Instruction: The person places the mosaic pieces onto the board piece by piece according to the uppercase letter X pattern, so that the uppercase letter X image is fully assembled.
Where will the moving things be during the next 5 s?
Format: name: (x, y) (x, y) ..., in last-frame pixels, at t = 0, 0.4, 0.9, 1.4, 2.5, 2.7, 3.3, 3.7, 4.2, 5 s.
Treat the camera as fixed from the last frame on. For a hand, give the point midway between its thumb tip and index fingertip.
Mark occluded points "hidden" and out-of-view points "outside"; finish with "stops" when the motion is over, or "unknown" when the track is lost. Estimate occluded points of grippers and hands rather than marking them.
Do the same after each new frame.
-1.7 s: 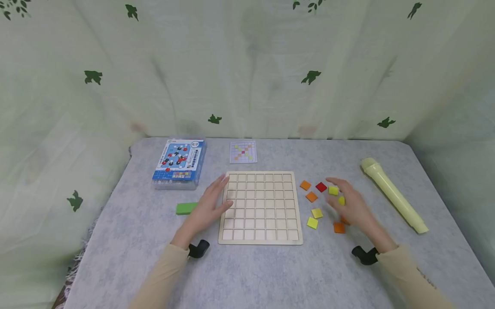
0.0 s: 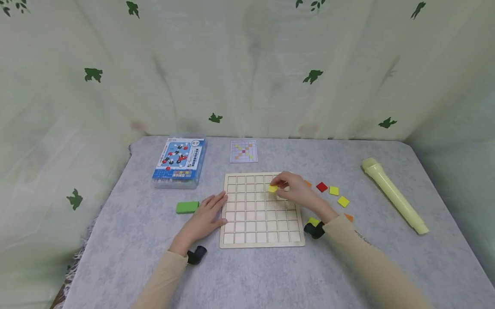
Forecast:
yellow square tile: (273, 189) (248, 186) (241, 187) stops
orange square tile: (312, 197) (312, 197) (312, 197) hidden (306, 192) (291, 189) (279, 186) stops
right hand: (266, 189) (242, 186) (235, 186) (276, 179) (299, 193) (284, 190) (275, 184) (307, 183) (314, 189) (299, 186)

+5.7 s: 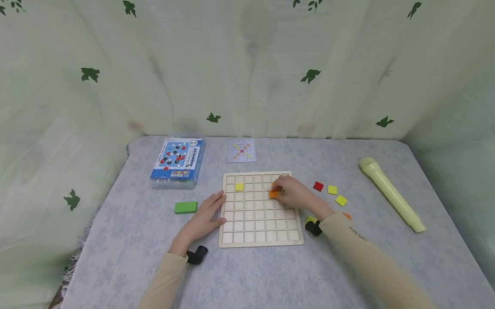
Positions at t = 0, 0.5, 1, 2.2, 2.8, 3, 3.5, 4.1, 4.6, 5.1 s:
yellow square tile: (312, 220) (312, 220) (311, 222) (249, 196) stops
red square tile: (318, 186) (318, 186) (318, 186) (318, 186) (318, 186) (318, 186) (297, 187) (259, 205) stops
right hand: (269, 193) (271, 192) (304, 221) (245, 195) (289, 186) (311, 187) (291, 188) (255, 204) (293, 198) (327, 215)

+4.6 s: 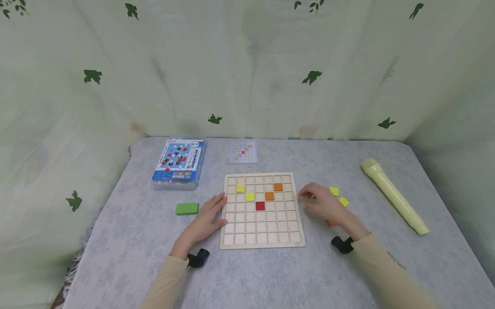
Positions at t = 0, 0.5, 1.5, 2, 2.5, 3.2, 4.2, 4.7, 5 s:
orange square tile: (330, 223) (331, 220) (256, 217) (250, 216) stops
yellow square tile: (343, 202) (343, 202) (343, 202) (343, 202) (342, 202) (306, 207) (271, 215) stops
orange square tile: (347, 220) (347, 220) (347, 220) (347, 220) (347, 220) hidden hidden (347, 220) (320, 213)
right hand: (294, 200) (328, 217) (250, 216) (249, 213) (326, 202) (300, 209) (302, 206) (336, 219) (310, 214)

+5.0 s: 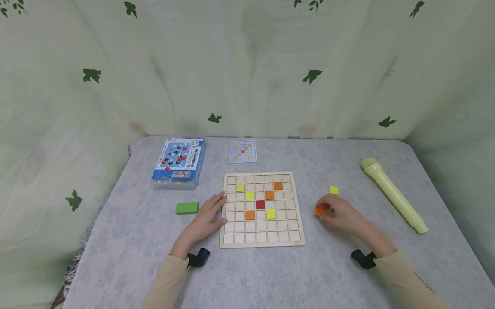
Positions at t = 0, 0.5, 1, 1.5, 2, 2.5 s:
orange square tile: (320, 212) (250, 224) (240, 226) stops
yellow square tile: (333, 190) (333, 190) (333, 190) (327, 192) (322, 194) (281, 225)
right hand: (310, 214) (242, 225) (231, 227) (303, 194) (313, 194) (274, 225)

